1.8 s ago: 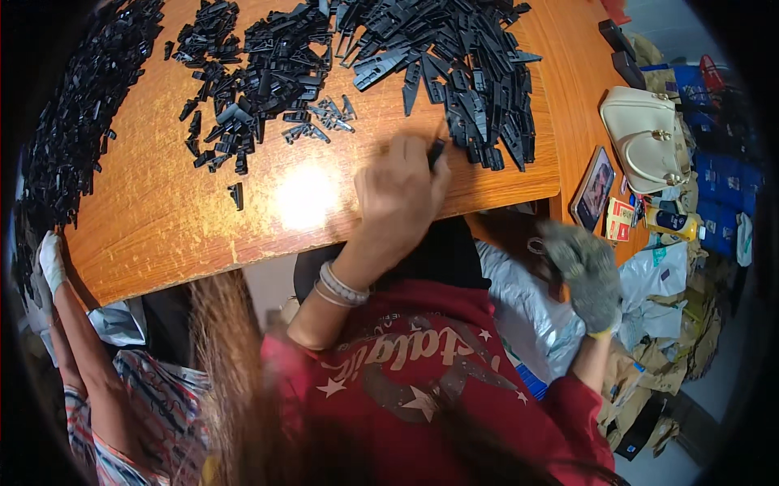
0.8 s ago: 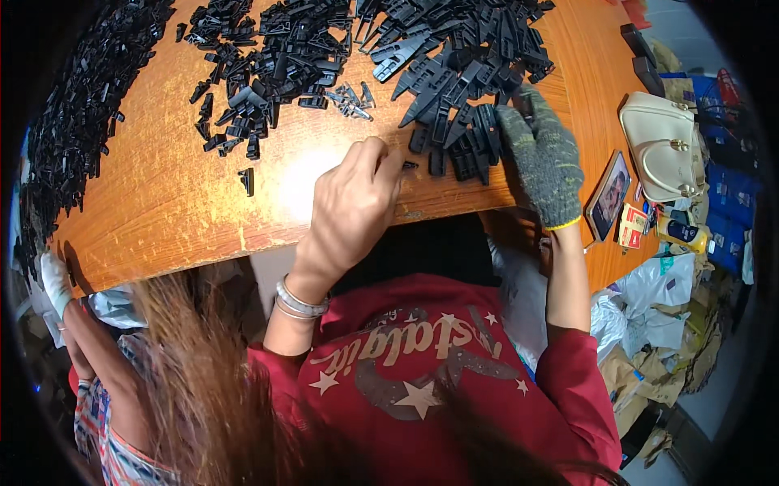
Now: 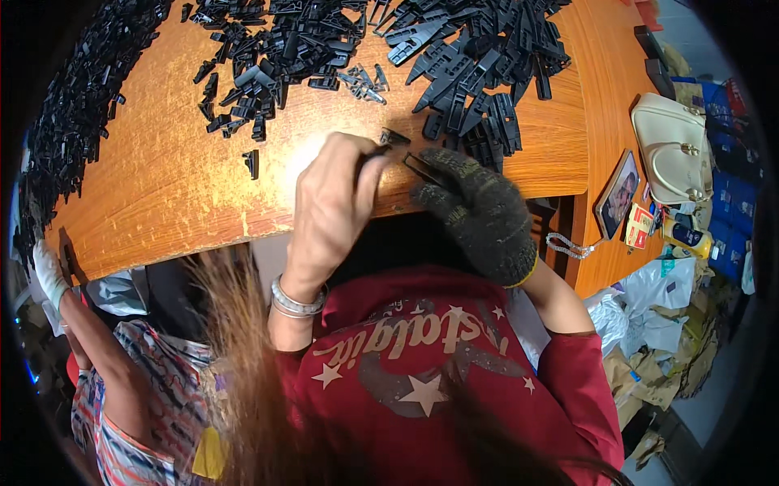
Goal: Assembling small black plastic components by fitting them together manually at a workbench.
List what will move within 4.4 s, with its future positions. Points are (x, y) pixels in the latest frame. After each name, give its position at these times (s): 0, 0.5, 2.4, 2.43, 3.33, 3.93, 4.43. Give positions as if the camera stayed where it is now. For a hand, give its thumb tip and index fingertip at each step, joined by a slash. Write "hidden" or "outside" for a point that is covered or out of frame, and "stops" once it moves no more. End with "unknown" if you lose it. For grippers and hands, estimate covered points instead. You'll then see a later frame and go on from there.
long black slotted plastic piece: (428, 171) (416, 170) (453, 215) (459, 217) hidden hidden hidden
small black plastic clip: (380, 151) (395, 163) hidden hidden hidden hidden hidden
small black plastic clip: (394, 137) (394, 137) (394, 137) (394, 137) (411, 158) (422, 170) (424, 168)
left hand: (381, 161)/(371, 151) (387, 163)/(390, 152) (425, 214)/(424, 192) (430, 214)/(428, 191) (427, 122)/(418, 121) (410, 175)/(410, 158) (413, 173)/(409, 166)
right hand: (421, 196)/(428, 162) (426, 192)/(419, 161) (452, 238)/(444, 201) (455, 241)/(448, 203) (541, 191)/(543, 152) (464, 202)/(465, 170) (460, 197)/(453, 154)

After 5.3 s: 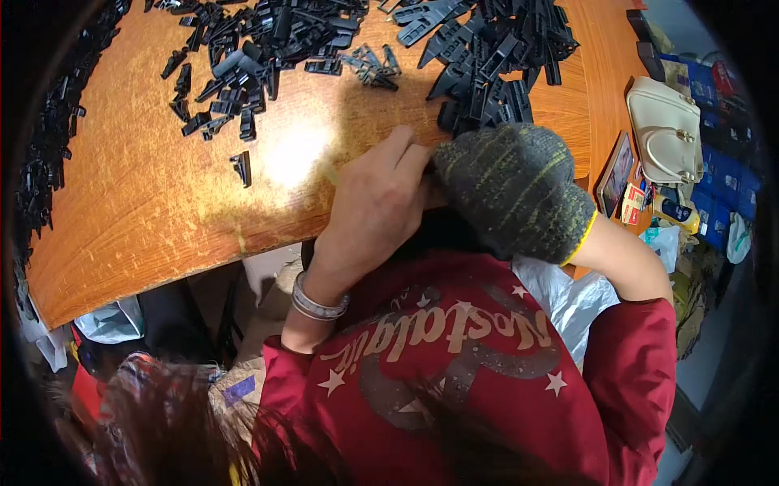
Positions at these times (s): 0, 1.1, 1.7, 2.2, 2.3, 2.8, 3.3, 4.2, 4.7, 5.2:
long black slotted plastic piece: hidden hidden hidden hidden hidden (453, 170) (439, 165) (467, 189) (485, 203) hidden
small black plastic clip: hidden hidden hidden hidden hidden (419, 154) (423, 158) (424, 189) hidden hidden
left hand: (420, 181)/(428, 162) (478, 204)/(459, 192) (435, 105)/(418, 105) (440, 177)/(448, 171) (389, 106)/(396, 93) (407, 163)/(414, 145) (409, 166)/(414, 147) (417, 197)/(418, 167) (449, 197)/(437, 187) (455, 117)/(438, 121)
right hand: (461, 196)/(440, 177) (529, 229)/(536, 196) (586, 249)/(589, 244) (476, 176)/(468, 139) (503, 159)/(487, 128) (462, 192)/(456, 154) (456, 182)/(444, 151) (478, 208)/(468, 173) (480, 226)/(481, 187) (611, 289)/(614, 283)

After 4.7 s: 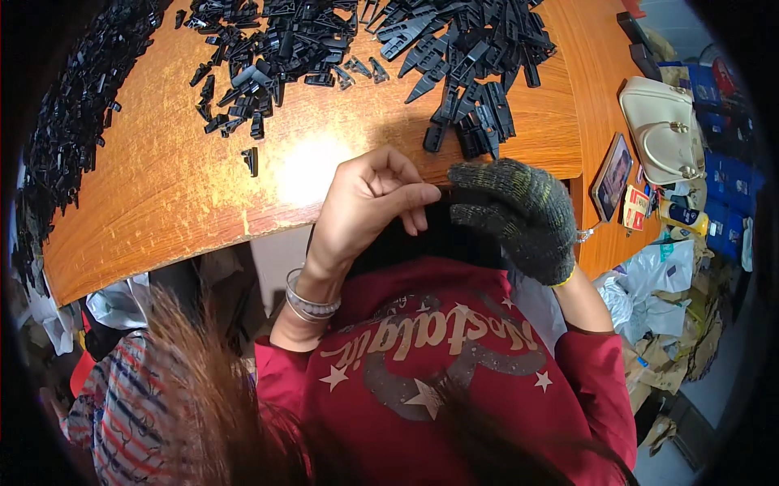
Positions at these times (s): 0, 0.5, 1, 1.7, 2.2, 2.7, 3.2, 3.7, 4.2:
long black slotted plastic piece: (439, 125) (442, 124) (443, 117) (442, 136) (440, 127) (424, 156) (423, 158) (412, 152) (401, 147)
small black plastic clip: hidden hidden hidden hidden hidden (396, 155) (400, 156) (393, 155) (377, 145)
left hand: (431, 190)/(420, 182) (436, 119)/(420, 123) (430, 97)/(415, 108) (425, 119)/(434, 137) (386, 77)/(361, 80) (387, 160)/(390, 146) (394, 165)/(396, 150) (388, 168)/(388, 147) (375, 156)/(371, 127)
right hand: (462, 217)/(459, 179) (615, 294)/(618, 288) (529, 210)/(529, 191) (466, 130)/(454, 92) (487, 148)/(473, 103) (428, 177)/(428, 148) (433, 176)/(431, 152) (424, 180)/(416, 164) (419, 170)/(418, 150)

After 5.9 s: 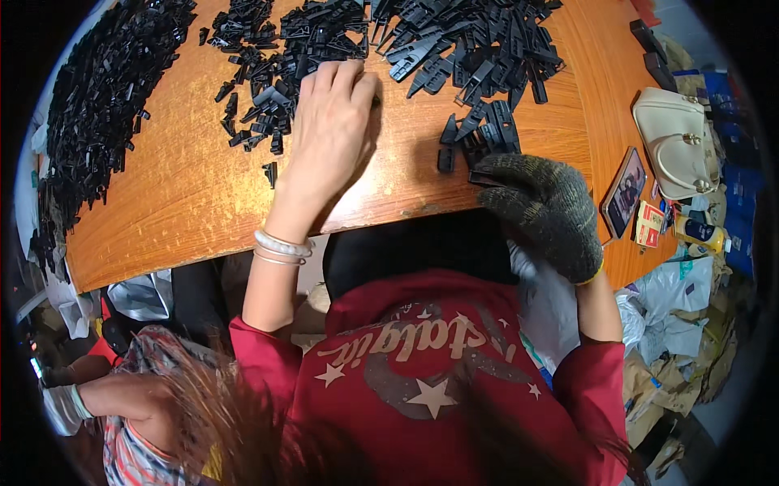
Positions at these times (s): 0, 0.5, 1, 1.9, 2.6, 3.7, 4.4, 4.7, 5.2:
long black slotted plastic piece: (489, 180) (443, 167) (439, 165) hidden (465, 184) hidden hidden hidden hidden
small black plastic clip: hidden (416, 164) (416, 164) hidden (417, 190) hidden hidden hidden hidden
long black slotted plastic piece: hidden hidden hidden hidden (453, 132) (465, 127) (480, 172) (466, 180) (438, 167)
small black plastic clip: (356, 97) (356, 97) (356, 97) (356, 97) (356, 97) (356, 97) (348, 94) (392, 134) (412, 165)
left hand: (385, 110)/(382, 93) (403, 171)/(405, 154) (404, 173)/(408, 156) (399, 166)/(400, 155) (406, 177)/(426, 166) (464, 141)/(449, 132) (368, 96)/(345, 104) (394, 138)/(386, 132) (401, 173)/(409, 158)
right hand: (482, 196)/(480, 163) (446, 182)/(443, 160) (440, 180)/(443, 160) (417, 190)/(420, 166) (473, 198)/(457, 162) (615, 281)/(614, 275) (482, 195)/(480, 163) (475, 203)/(473, 171) (454, 184)/(449, 158)

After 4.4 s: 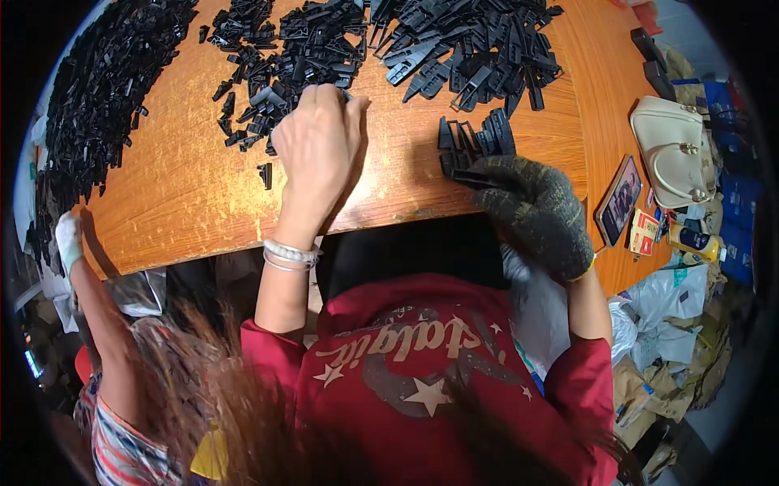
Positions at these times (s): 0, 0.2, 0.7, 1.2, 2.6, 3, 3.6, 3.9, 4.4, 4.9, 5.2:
long black slotted plastic piece: (475, 179) (460, 186) (432, 172) hidden (483, 206) hidden hidden hidden hidden hidden hidden
small black plastic clip: (344, 97) (388, 138) (407, 170) hidden hidden hidden hidden hidden hidden hidden hidden
long black slotted plastic piece: (446, 146) (446, 146) (446, 146) (446, 146) (446, 146) (453, 148) (445, 181) (421, 196) (438, 182) (442, 170) (433, 176)
small black plastic clip: hidden hidden hidden hidden hidden hidden hidden hidden (390, 135) (389, 155) (400, 172)
left hand: (365, 99)/(342, 107) (390, 142)/(382, 136) (396, 177)/(404, 162) (402, 181)/(404, 162) (454, 188)/(442, 186) (448, 155)/(432, 157) (273, 117)/(271, 96) (343, 118)/(343, 98) (385, 135)/(385, 125) (394, 161)/(390, 144) (393, 176)/(392, 167)
right hand: (476, 201)/(475, 170) (468, 209)/(468, 177) (448, 189)/(444, 163) (430, 199)/(412, 180) (492, 228)/(492, 194) (623, 299)/(624, 285) (451, 203)/(443, 173) (428, 221)/(423, 186) (442, 207)/(436, 170) (449, 193)/(447, 159) (444, 196)/(443, 169)

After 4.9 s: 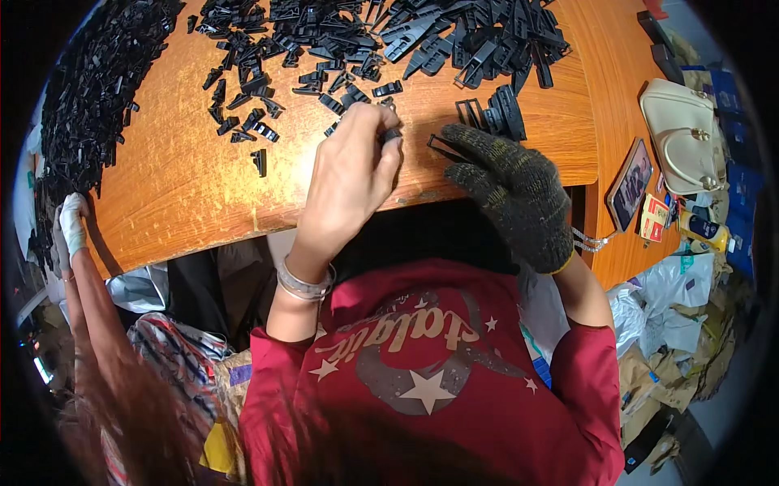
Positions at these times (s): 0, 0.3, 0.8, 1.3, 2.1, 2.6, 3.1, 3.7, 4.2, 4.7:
long black slotted plastic piece: (449, 149) (439, 157) hidden hidden (467, 180) hidden hidden hidden hidden hidden
small black plastic clip: (391, 135) (403, 153) (406, 155) (419, 164) (442, 180) hidden hidden hidden hidden hidden
long black slotted plastic piece: (471, 117) (471, 117) (471, 117) (471, 117) (471, 117) (475, 128) (488, 170) (476, 163) (465, 157) (466, 161)
small black plastic clip: hidden (390, 108) (390, 108) (390, 108) (390, 108) (390, 108) (390, 108) (390, 108) (390, 108) (425, 156)
left hand: (397, 141)/(392, 124) (395, 158)/(395, 148) (394, 160)/(397, 146) (401, 164)/(402, 143) (422, 171)/(418, 166) (460, 133)/(458, 128) (440, 176)/(459, 160) (394, 125)/(395, 113) (386, 139)/(385, 130) (419, 158)/(413, 142)
right hand: (456, 174)/(453, 138) (451, 178)/(449, 149) (439, 179)/(430, 148) (429, 174)/(429, 151) (472, 199)/(462, 159) (632, 284)/(638, 263) (541, 214)/(529, 184) (496, 167)/(472, 166) (460, 177)/(457, 156) (469, 186)/(462, 161)

